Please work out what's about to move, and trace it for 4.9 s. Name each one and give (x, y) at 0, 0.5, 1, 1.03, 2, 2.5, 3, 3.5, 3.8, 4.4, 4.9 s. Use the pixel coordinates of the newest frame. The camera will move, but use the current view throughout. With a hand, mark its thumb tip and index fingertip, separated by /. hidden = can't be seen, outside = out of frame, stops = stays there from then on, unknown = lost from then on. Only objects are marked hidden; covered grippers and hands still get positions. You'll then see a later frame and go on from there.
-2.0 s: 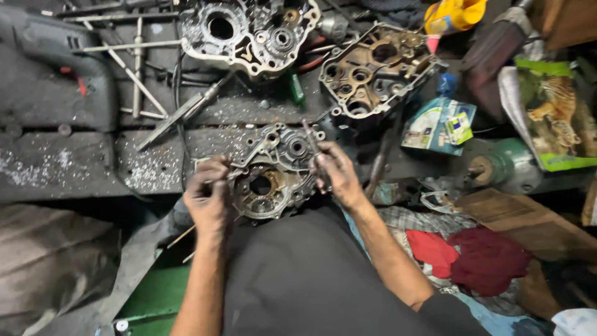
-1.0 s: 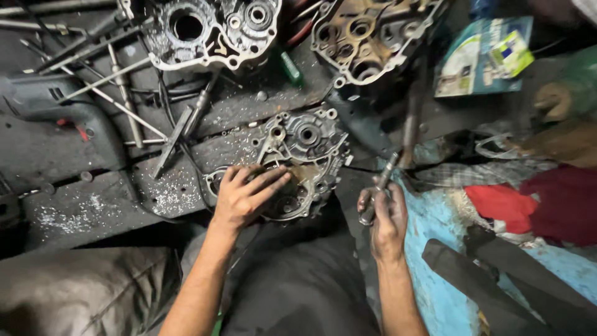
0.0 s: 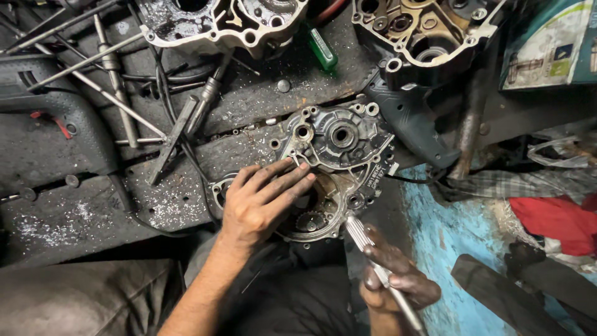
splined steel shaft: (382, 271) (358, 261) (335, 241) (340, 245) (349, 262) (337, 244) (342, 266) (330, 253) (333, 260) (319, 240) (325, 250)
left hand: (293, 194)/(311, 170) (293, 188)/(304, 160) (290, 186)/(300, 156) (291, 186)/(301, 157) (295, 185)/(303, 155) (292, 184)/(302, 153) (292, 180)/(301, 152) (291, 177)/(299, 150) stops
right hand: (367, 274)/(393, 273) (342, 269)/(363, 268) (320, 246)/(334, 245) (322, 249)/(341, 251) (318, 257)/(335, 263) (321, 253)/(338, 249) (323, 243)/(331, 248) (310, 246)/(323, 255) (308, 245)/(323, 258) (304, 252)/(314, 255) (306, 246)/(318, 253)

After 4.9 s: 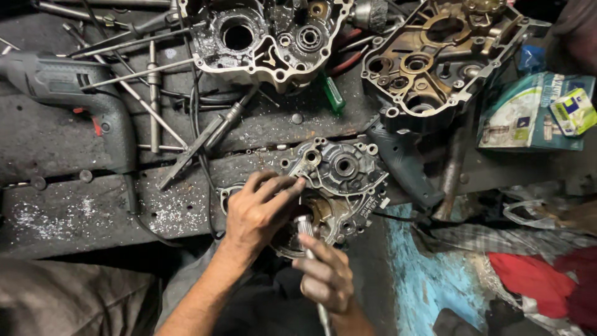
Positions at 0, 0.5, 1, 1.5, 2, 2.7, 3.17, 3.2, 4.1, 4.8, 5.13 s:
splined steel shaft: (315, 275) (322, 263) (326, 295) (325, 275) (317, 269) (385, 274) (463, 322) (463, 325) (434, 322) (417, 218) (329, 170)
grey crankcase half with two long studs and a small gear: (316, 201) (316, 201) (316, 201) (316, 201) (316, 201) (316, 201) (316, 201) (316, 201) (316, 201) (316, 196) (315, 188)
left hand: (290, 202)/(301, 178) (288, 209)/(302, 180) (293, 202)/(303, 178) (291, 202)/(302, 177) (292, 201)/(302, 174) (274, 178)/(273, 166) (236, 171)/(229, 154) (237, 178)/(229, 161) (303, 257)/(304, 242) (314, 253)/(314, 236) (319, 243)/(316, 230)
right hand: (298, 271)/(308, 277) (311, 248)/(316, 261) (305, 282)/(319, 296) (302, 265)/(313, 276) (297, 269)/(308, 273) (367, 273)/(382, 274) (440, 305)/(462, 324) (439, 307)/(461, 325) (412, 309)/(432, 321) (398, 221)/(414, 199) (330, 169)/(322, 157)

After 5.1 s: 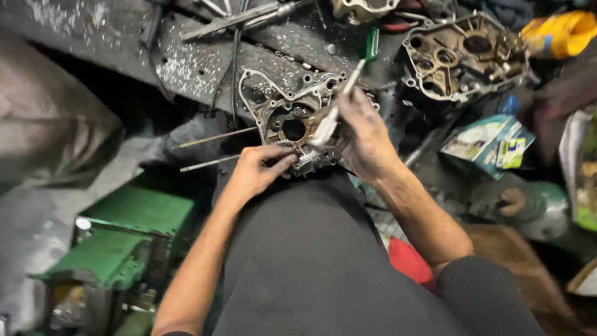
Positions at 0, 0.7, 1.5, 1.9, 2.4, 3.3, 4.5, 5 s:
splined steel shaft: (339, 105) (324, 61) (294, 102) (308, 69) (298, 87) (356, 72) (329, 71) (313, 89)
right hand: (342, 102)/(337, 94) (304, 84)/(311, 69) (294, 112)/(285, 93) (297, 89)/(300, 74) (309, 89)/(299, 75) (340, 84)/(351, 67) (310, 87)/(315, 75) (304, 104)/(308, 84)

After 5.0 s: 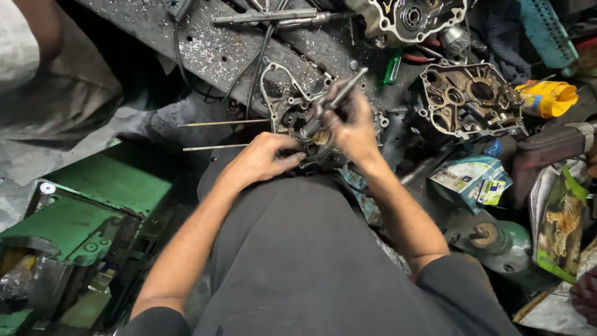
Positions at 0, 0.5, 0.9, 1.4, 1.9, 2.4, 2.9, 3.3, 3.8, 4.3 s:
splined steel shaft: (333, 103) (316, 118) (378, 86) (352, 108) (386, 87) (402, 88) (392, 127) (381, 156) (358, 193) (324, 226)
left hand: (301, 159)/(300, 150) (302, 163)/(302, 153) (302, 159)/(302, 149) (301, 160)/(302, 152) (301, 164)/(303, 151) (294, 154)/(297, 146) (287, 188)/(304, 176) (291, 187)/(306, 173) stops
right hand: (320, 114)/(330, 98) (323, 111)/(327, 98) (358, 87)/(377, 78) (337, 115)/(349, 102) (352, 98)/(363, 85) (376, 92)/(397, 84) (379, 129)/(395, 121) (368, 156)/(382, 149) (343, 193)/(355, 189) (313, 239)/(321, 233)

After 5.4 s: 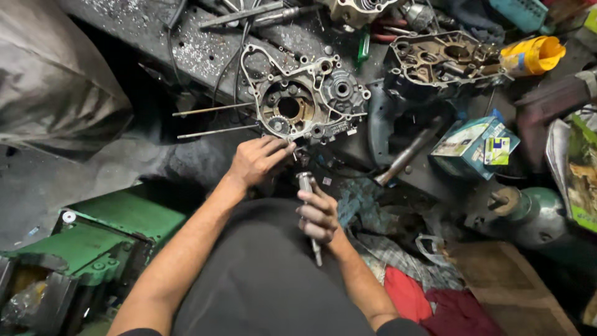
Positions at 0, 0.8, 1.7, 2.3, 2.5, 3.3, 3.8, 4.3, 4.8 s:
splined steel shaft: (311, 219) (302, 216) (344, 183) (347, 194) (344, 195) (328, 156) (341, 140) (308, 144) (328, 127)
left hand: (284, 159)/(296, 142) (283, 154)/(296, 139) (272, 133)/(273, 124) (268, 136)/(267, 128) (284, 161)/(287, 154) (253, 132)/(236, 97) (258, 126)/(237, 89) (257, 121)/(237, 99) (256, 114)/(235, 93)
right hand: (290, 204)/(301, 210) (283, 202)/(290, 207) (341, 184)/(342, 186) (344, 193)/(344, 196) (342, 193)/(342, 197) (320, 159)/(325, 147) (324, 139)/(322, 126) (308, 140)/(299, 127) (303, 129)/(292, 119)

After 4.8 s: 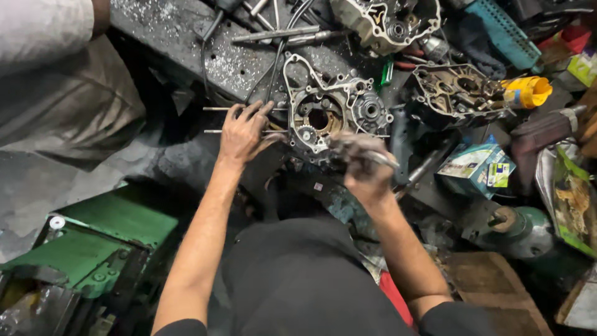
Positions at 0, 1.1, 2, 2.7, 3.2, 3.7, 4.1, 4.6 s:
splined steel shaft: (366, 154) (341, 152) (336, 168) (416, 194) (411, 161) (468, 178) (459, 178) (480, 186)
grey crankcase half with two long studs and a small gear: (334, 114) (334, 114) (335, 118) (287, 115) (281, 121) (308, 108) stops
left hand: (287, 134)/(269, 113) (289, 135)/(275, 94) (285, 137)/(275, 99) (243, 129)/(235, 98) (242, 126)/(232, 93) (338, 106)/(329, 92) (398, 112)/(386, 101) (415, 126)/(424, 118)
right hand: (338, 153)/(334, 145) (332, 161)/(325, 144) (331, 165)/(324, 158) (401, 198)/(407, 190) (404, 166)/(396, 159) (462, 173)/(461, 168) (451, 173)/(451, 168) (475, 177)/(478, 174)

